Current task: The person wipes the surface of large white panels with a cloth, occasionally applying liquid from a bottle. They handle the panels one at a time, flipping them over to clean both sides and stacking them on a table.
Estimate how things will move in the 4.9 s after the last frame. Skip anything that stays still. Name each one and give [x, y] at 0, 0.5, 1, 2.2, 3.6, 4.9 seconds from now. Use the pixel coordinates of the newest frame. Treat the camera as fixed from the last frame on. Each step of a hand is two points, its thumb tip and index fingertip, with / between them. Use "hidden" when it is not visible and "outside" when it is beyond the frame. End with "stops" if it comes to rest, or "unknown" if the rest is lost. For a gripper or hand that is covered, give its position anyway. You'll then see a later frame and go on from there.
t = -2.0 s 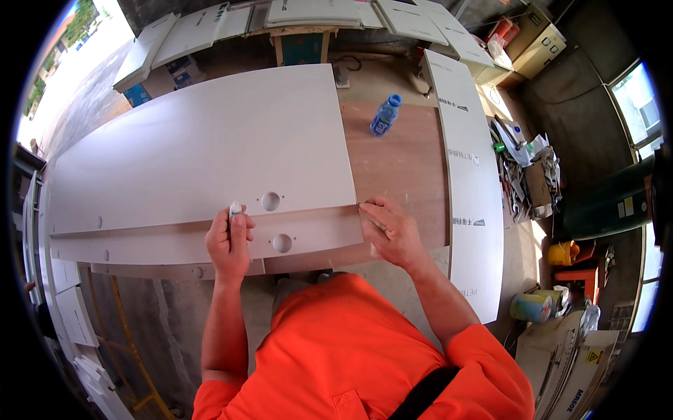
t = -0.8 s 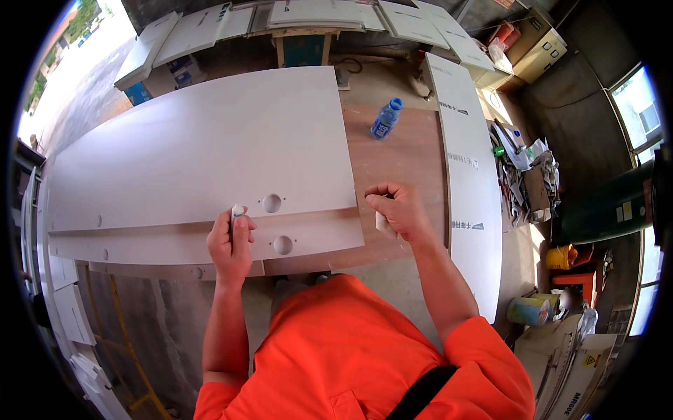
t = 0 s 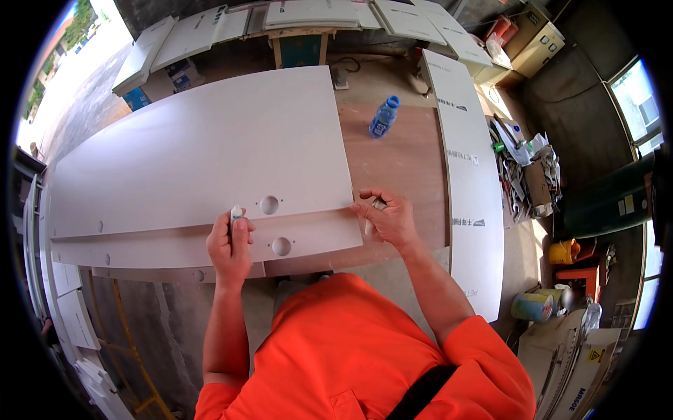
white wiping cloth: [372, 223] [381, 240] hidden outside [86, 360] [88, 348]
small white tube: [237, 216] [241, 216] [271, 264] hidden hidden hidden
left hand: [238, 219]/[244, 216] [238, 218]/[243, 214] [244, 258]/[267, 256] outside/[178, 417] [85, 362]/[86, 363] [76, 341]/[73, 336]
right hand: [359, 204]/[363, 198] [372, 208]/[368, 205] [307, 289]/[308, 278] [162, 419]/[164, 419] [80, 357]/[86, 358] [87, 350]/[90, 346]

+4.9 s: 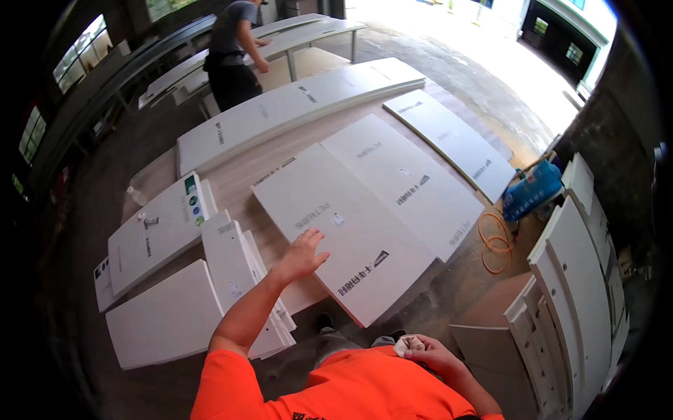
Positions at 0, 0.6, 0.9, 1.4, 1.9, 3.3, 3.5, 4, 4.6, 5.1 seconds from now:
white wiping cloth: [407, 345] [546, 323] [580, 309] [579, 268] [578, 286] [574, 324] [576, 330] [591, 291] hidden [596, 329]
left hand: [325, 256]/[319, 237] [504, 259]/[499, 260] [516, 253]/[510, 260] [527, 228]/[521, 247] [544, 197]/[537, 212] [598, 233]/[600, 240] [607, 258]/[610, 265] [597, 319]/[600, 328] [606, 322]/[607, 332] [602, 341]/[603, 347]
right hand: [407, 350]/[402, 340] [547, 326]/[548, 321] [579, 309]/[583, 312] [563, 257]/[569, 260] [568, 273]/[573, 277] [572, 315]/[572, 325] [575, 320]/[575, 332] [591, 282]/[589, 291] unknown

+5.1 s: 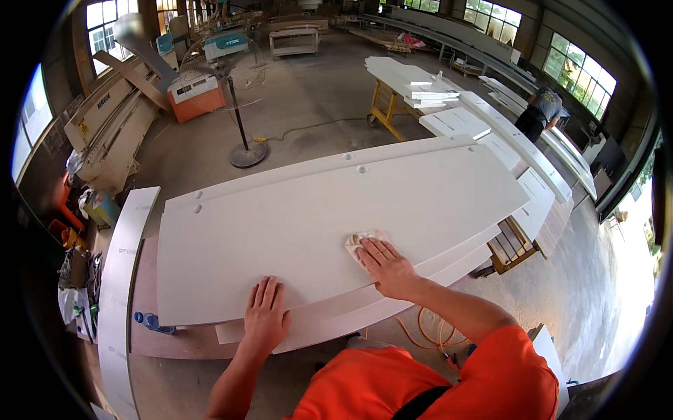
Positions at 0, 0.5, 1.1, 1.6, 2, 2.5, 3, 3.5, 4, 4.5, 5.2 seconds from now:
large white panel with hinge holes: [357, 231] [365, 249] [342, 158] [348, 223] [336, 216] stops
white wiping cloth: [365, 245] [463, 228] [402, 180] [364, 153] [305, 167] [209, 228] [145, 268] [148, 257] [150, 246] [139, 252] [125, 261]
blue plastic bottle: [154, 322] [154, 322] [154, 322] [154, 322] [154, 322] [154, 322] [153, 315] [145, 316] [142, 284] [132, 301] [133, 292]
left hand: [285, 309]/[282, 285] [279, 318]/[290, 296] [250, 96]/[225, 118] [267, 168]/[258, 168] [199, 330]/[198, 331] [173, 329]/[154, 331] [162, 322]/[148, 304] [152, 327]/[147, 303] [122, 298]/[113, 279] [136, 295]/[129, 283] [143, 301]/[131, 286]
right hand: [378, 276]/[365, 249] [477, 246]/[465, 228] [389, 76]/[406, 93] [366, 159]/[370, 155] [305, 186]/[303, 169] [213, 246]/[213, 230] [145, 270]/[146, 258] [134, 290]/[143, 292] [149, 244]/[157, 253] [113, 279]/[116, 273] [116, 250]/[125, 260]

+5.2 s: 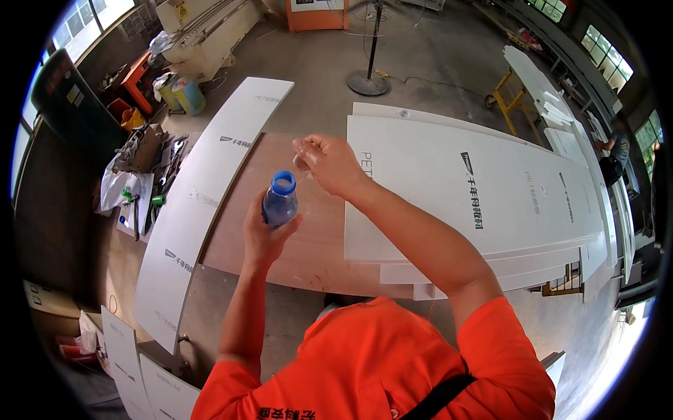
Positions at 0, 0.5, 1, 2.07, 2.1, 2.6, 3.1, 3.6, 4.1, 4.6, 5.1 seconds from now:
white wiping cloth: [303, 160] [377, 177] [427, 120] [557, 231] [561, 233] [550, 235] [600, 230] [593, 189] [591, 181] [564, 179] [533, 224]
blue plastic bottle: [280, 202] [268, 227] [270, 234] hidden hidden hidden hidden hidden hidden hidden [273, 231]
left hand: [297, 218]/[275, 193] [281, 229]/[263, 218] [284, 238]/[263, 227] [417, 203]/[404, 169] [425, 205]/[415, 171] [503, 181]/[507, 162] [512, 154]/[509, 139] [509, 157]/[505, 141] [513, 156]/[507, 143] [513, 147]/[501, 135] [527, 160]/[517, 145]
right hand: [296, 142]/[299, 158] [339, 221]/[339, 186] [413, 122]/[429, 109] [536, 238]/[549, 224] [542, 237]/[554, 224] [530, 254]/[540, 230] [593, 227]/[596, 222] [583, 191]/[587, 184] [584, 179]/[590, 177] [555, 193]/[557, 177] [536, 256]/[529, 226]

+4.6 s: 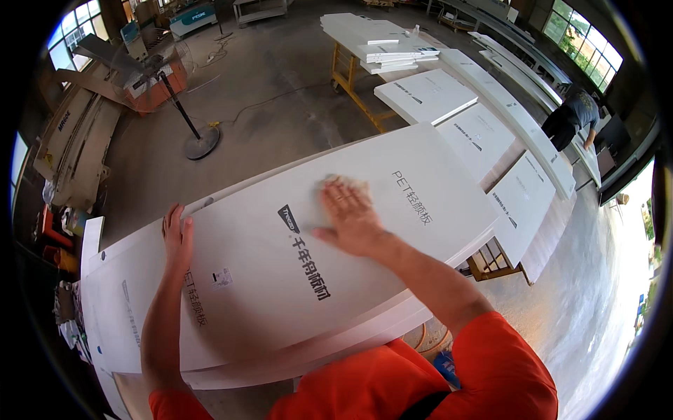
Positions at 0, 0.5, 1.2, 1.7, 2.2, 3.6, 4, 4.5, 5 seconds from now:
large white panel with hinge holes: [242, 283] [242, 283] [242, 283] [242, 283] [258, 293] [101, 382] [95, 375] [105, 344] [108, 327]
white wiping cloth: [343, 187] [224, 325] [145, 244] [171, 348] [334, 364] hidden hidden hidden [120, 344]
left hand: [189, 219]/[181, 207] [190, 238]/[182, 219] [141, 366]/[133, 358] [113, 333]/[106, 335] [136, 375]/[139, 381] unknown
right hand: [317, 229]/[328, 190] [233, 368]/[220, 328] [143, 276]/[144, 242] [189, 365]/[173, 359] [339, 333]/[329, 338] [106, 392]/[108, 393] [99, 376]/[104, 379] [107, 339]/[111, 339] [114, 340]/[118, 339]

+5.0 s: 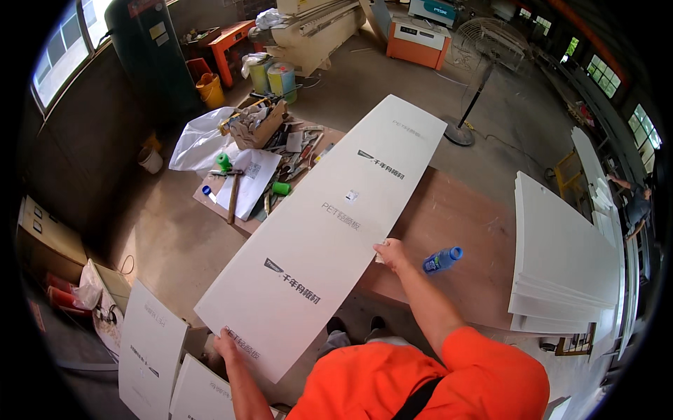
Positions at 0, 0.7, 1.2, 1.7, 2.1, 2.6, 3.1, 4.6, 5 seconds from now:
large white panel with hinge holes: [336, 218] [359, 210] stops
white wiping cloth: [381, 255] [523, 259] [507, 176] [525, 183] [535, 187] [572, 256] [564, 278] hidden hidden
left hand: [221, 329]/[224, 330] [402, 317]/[403, 316] [501, 281]/[502, 279] [503, 285]/[503, 279] [495, 288]/[497, 290] [481, 259]/[485, 263] [479, 253]/[482, 255] [515, 222]/[516, 203] [577, 231]/[579, 216]
right hand: [372, 245]/[374, 247] [517, 267]/[523, 248] [501, 182]/[505, 167] [521, 187]/[527, 177] [530, 190]/[536, 180] [557, 259]/[568, 250] [548, 283]/[560, 273] [572, 216]/[575, 207] [597, 232]/[599, 227]

